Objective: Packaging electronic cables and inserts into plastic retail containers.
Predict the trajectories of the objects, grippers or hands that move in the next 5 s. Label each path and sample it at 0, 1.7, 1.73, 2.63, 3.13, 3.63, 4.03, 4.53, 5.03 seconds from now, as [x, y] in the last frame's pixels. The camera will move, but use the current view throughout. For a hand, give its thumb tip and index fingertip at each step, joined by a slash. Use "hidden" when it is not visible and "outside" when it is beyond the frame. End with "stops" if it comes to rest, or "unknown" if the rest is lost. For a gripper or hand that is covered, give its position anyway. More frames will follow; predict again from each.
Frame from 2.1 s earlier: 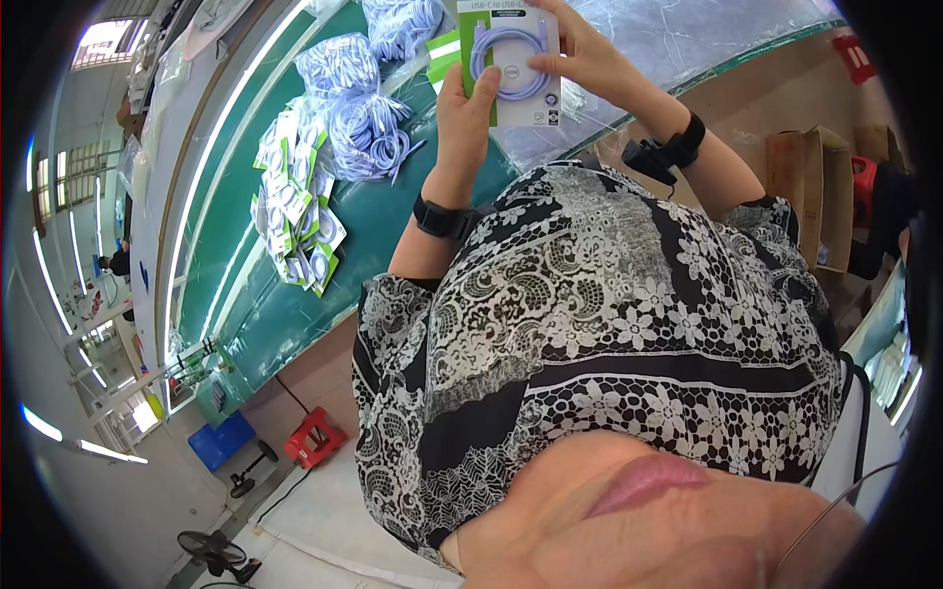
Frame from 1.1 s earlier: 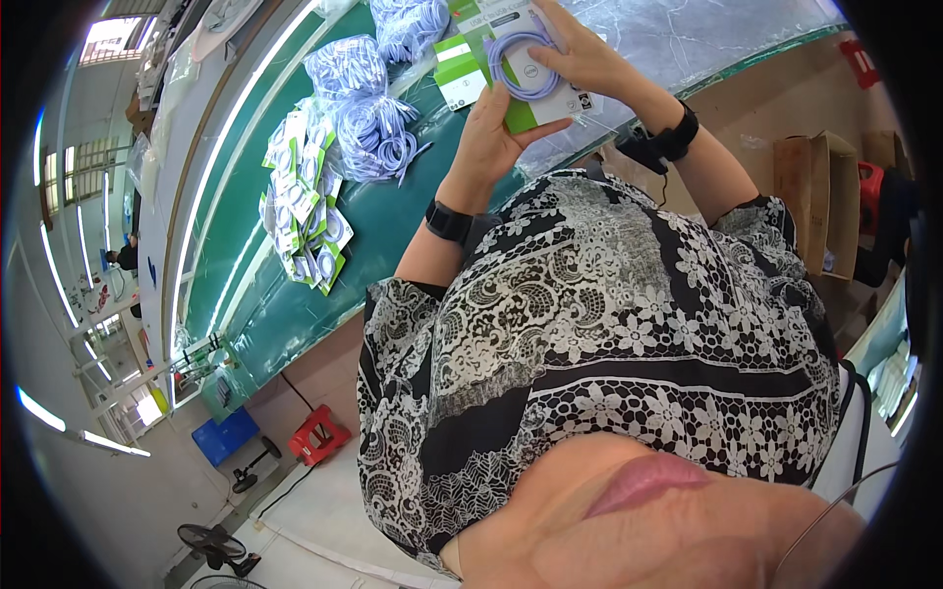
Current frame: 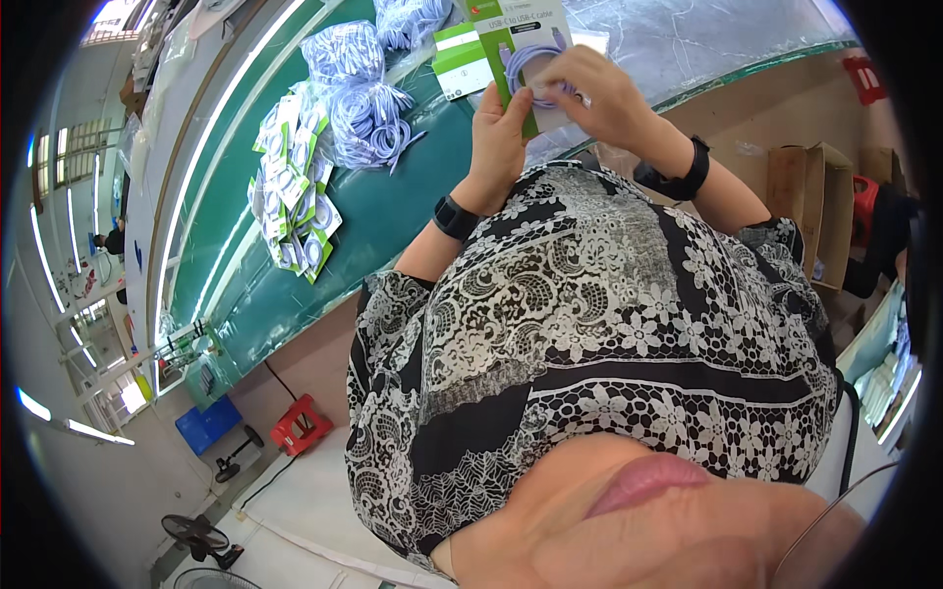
green and white card with coiled lavender cable: [530, 62] [528, 56] [528, 56] [513, 58] [513, 61] [515, 49] [514, 43] [563, 66] [515, 54]
left hand: [523, 89]/[528, 74] [541, 95]/[527, 85] [542, 95]/[527, 85] [503, 83]/[511, 71] [500, 88]/[506, 77] [511, 82]/[509, 82] [523, 82]/[513, 81] [532, 103]/[528, 88] [496, 89]/[498, 80]
right hand: [547, 104]/[544, 85] [528, 51]/[528, 23] [528, 50]/[528, 21] [536, 80]/[534, 66] [531, 105]/[525, 89] [535, 83]/[535, 62] [524, 62]/[522, 18] [543, 67]/[525, 45] [537, 83]/[522, 68]

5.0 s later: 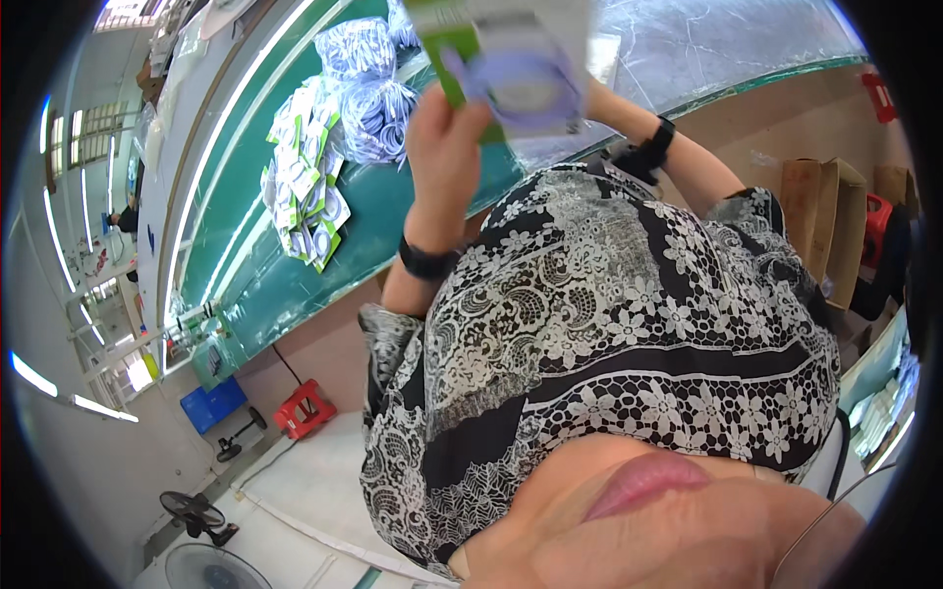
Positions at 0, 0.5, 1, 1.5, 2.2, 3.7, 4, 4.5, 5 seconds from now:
green and white card with coiled lavender cable: [508, 62] [498, 75] [503, 85] [518, 102] [537, 111] [522, 98] [527, 98] [473, 46] [437, 58]
left hand: [488, 96]/[492, 87] [478, 100]/[489, 94] [471, 85]/[486, 70] [493, 94]/[503, 84] [515, 103]/[521, 94] [501, 89]/[496, 74] [518, 86]/[512, 73] [479, 86]/[474, 66] [456, 97]/[447, 75]
right hand: [538, 87]/[525, 71] [517, 68]/[525, 14] [523, 77]/[508, 45] [545, 102]/[528, 85] [547, 102]/[534, 84] [553, 97]/[537, 86] [534, 78]/[540, 51] [514, 34]/[519, 10] [561, 25]/[554, 22]

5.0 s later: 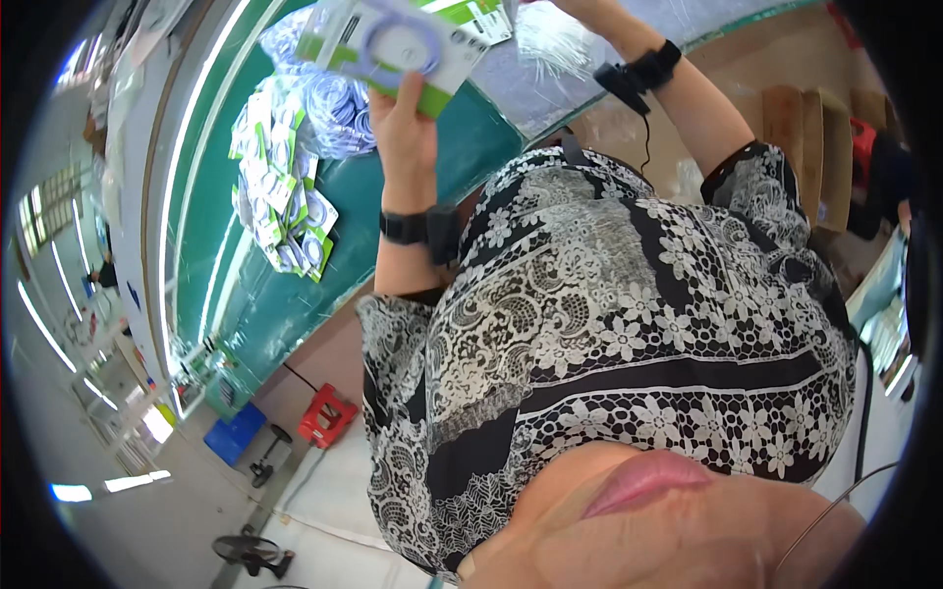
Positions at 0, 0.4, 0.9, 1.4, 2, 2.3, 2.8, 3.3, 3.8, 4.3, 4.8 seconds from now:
green and white card with coiled lavender cable: [392, 44] [428, 177] [436, 194] [424, 99] [259, 79] [249, 83] [264, 76] [274, 64] [282, 55] [285, 49] [288, 49]
white twist tie: hidden [590, 82] [604, 114] [604, 101] [335, 86] [328, 83] [331, 84] [342, 71] stops
left hand: [420, 81]/[406, 60] [446, 202]/[432, 182] [448, 227]/[436, 205] [430, 139]/[422, 110] [274, 103]/[279, 93] [267, 109]/[272, 101] [278, 111]/[287, 99] [288, 102]/[296, 90] [296, 96]/[301, 83] [299, 93]/[306, 76] [291, 85]/[315, 64]
right hand: outside [589, 82]/[592, 75] [612, 118]/[620, 111] [610, 107]/[610, 97] [396, 56]/[398, 48] [384, 56]/[380, 47] [377, 60]/[380, 54] [394, 51]/[390, 42] [398, 48]/[395, 40] stops

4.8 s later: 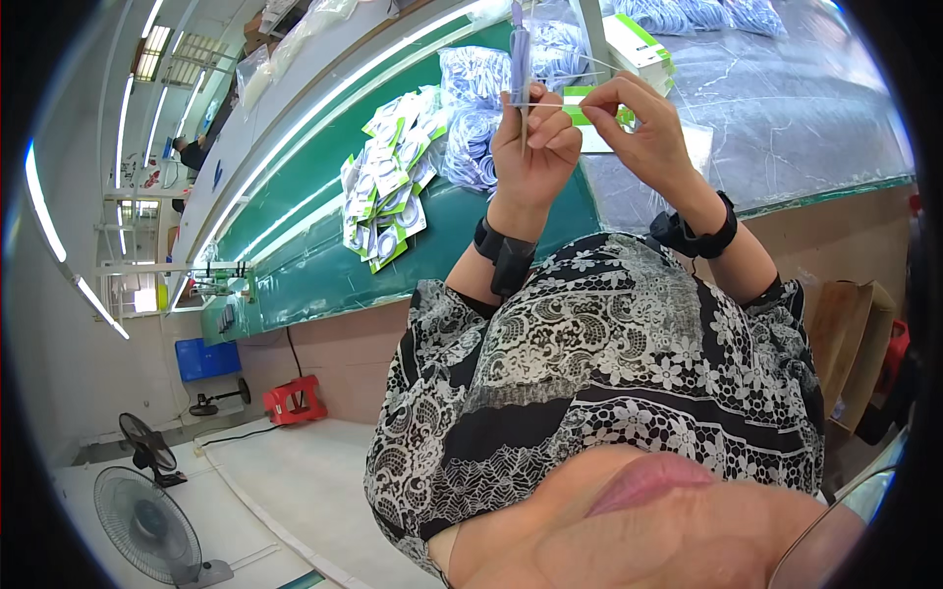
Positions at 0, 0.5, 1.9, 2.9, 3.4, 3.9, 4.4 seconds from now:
green and white card with coiled lavender cable: [520, 66] [548, 52] [552, 41] [632, 100] [678, 149] [682, 165] [532, 21]
white twist tie: [551, 105] hidden hidden [555, 87] [568, 89] [579, 93] [599, 75]
left hand: [509, 92]/[534, 87] [558, 89]/[557, 64] [562, 106]/[565, 75] [570, 106]/[574, 84] [592, 113]/[607, 99] [598, 120]/[614, 106] [564, 84]/[557, 57]
right hand: [593, 112]/[593, 103] [609, 101]/[601, 68] [595, 101]/[591, 96] [595, 106]/[596, 87] [617, 111]/[623, 79] [621, 105]/[633, 62] [618, 88]/[628, 72]

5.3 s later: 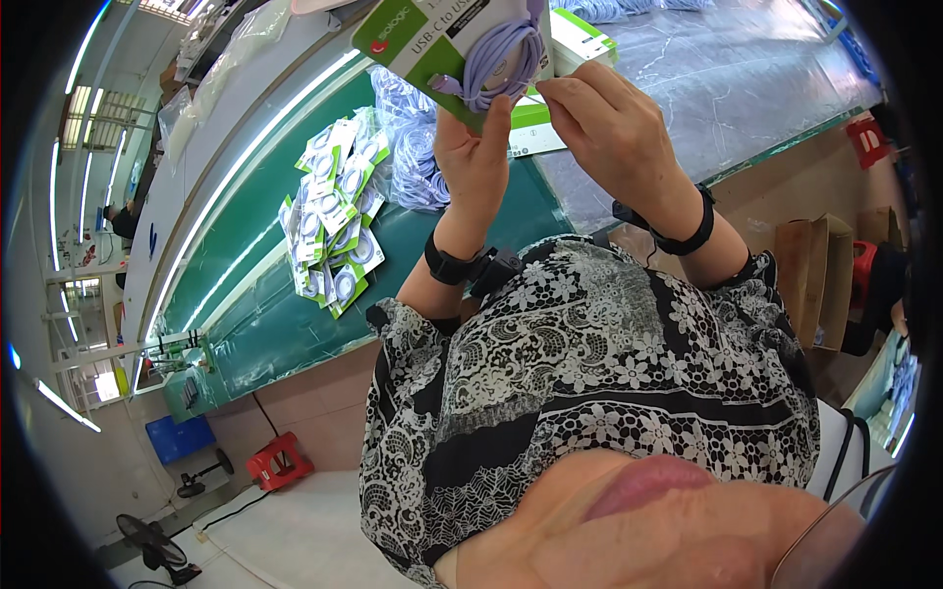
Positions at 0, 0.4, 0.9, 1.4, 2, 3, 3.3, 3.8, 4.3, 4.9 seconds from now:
green and white card with coiled lavender cable: [471, 49] [479, 45] [473, 45] [503, 68] [477, 80] [541, 202] [531, 213] [534, 225] [533, 236] [545, 262]
white twist tie: [528, 88] [524, 86] [525, 101] [538, 116] hidden hidden hidden hidden hidden hidden
left hand: [499, 103]/[483, 74] [506, 100]/[491, 80] [502, 101]/[495, 75] [508, 117]/[511, 87] [484, 124]/[486, 103] [545, 202]/[497, 145] [531, 206]/[512, 135] [522, 209]/[501, 171] [532, 220]/[530, 207] [540, 238]/[545, 238]
right hand: [556, 108]/[554, 90] [554, 104]/[552, 89] [575, 64]/[575, 50] [539, 113]/[534, 60] [536, 117]/[534, 96] [544, 168]/[542, 171] [521, 179]/[515, 172] [548, 203]/[540, 186] [543, 215]/[540, 200] [560, 240]/[556, 232]

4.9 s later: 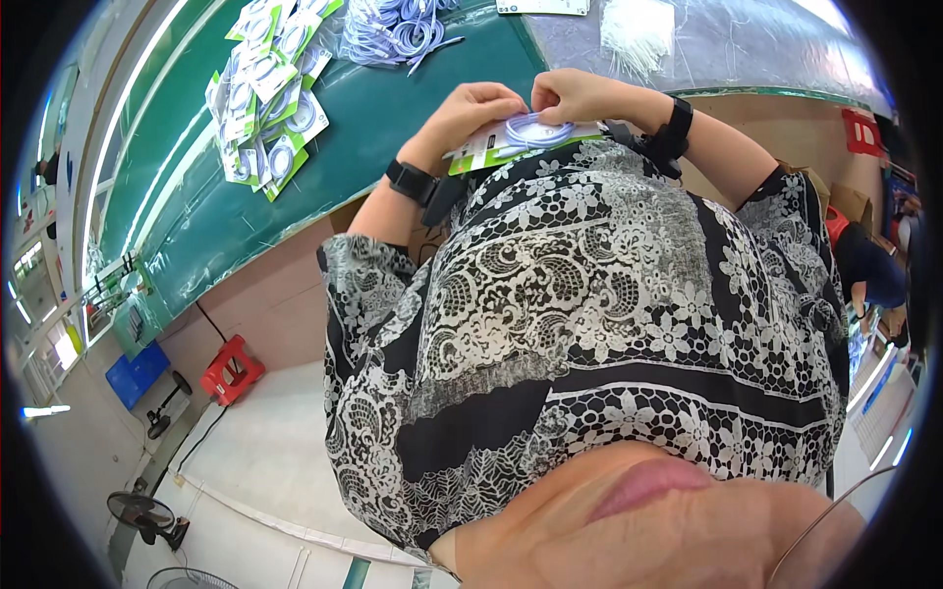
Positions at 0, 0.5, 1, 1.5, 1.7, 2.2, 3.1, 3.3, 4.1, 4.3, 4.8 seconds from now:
green and white card with coiled lavender cable: [523, 140] [539, 159] hidden hidden hidden hidden outside outside outside outside outside
left hand: [521, 110]/[526, 111] [550, 125]/[546, 129] [554, 106]/[553, 110] [567, 103]/[564, 111] [570, 104]/[566, 113] [580, 120]/[579, 127] outside outside outside outside [536, 8]/outside
right hand: [545, 117]/[540, 105] [553, 148]/[562, 140] [565, 130]/[574, 120] [583, 135]/[590, 128] [587, 140]/[592, 132] [594, 146]/[597, 139] outside outside outside outside outside

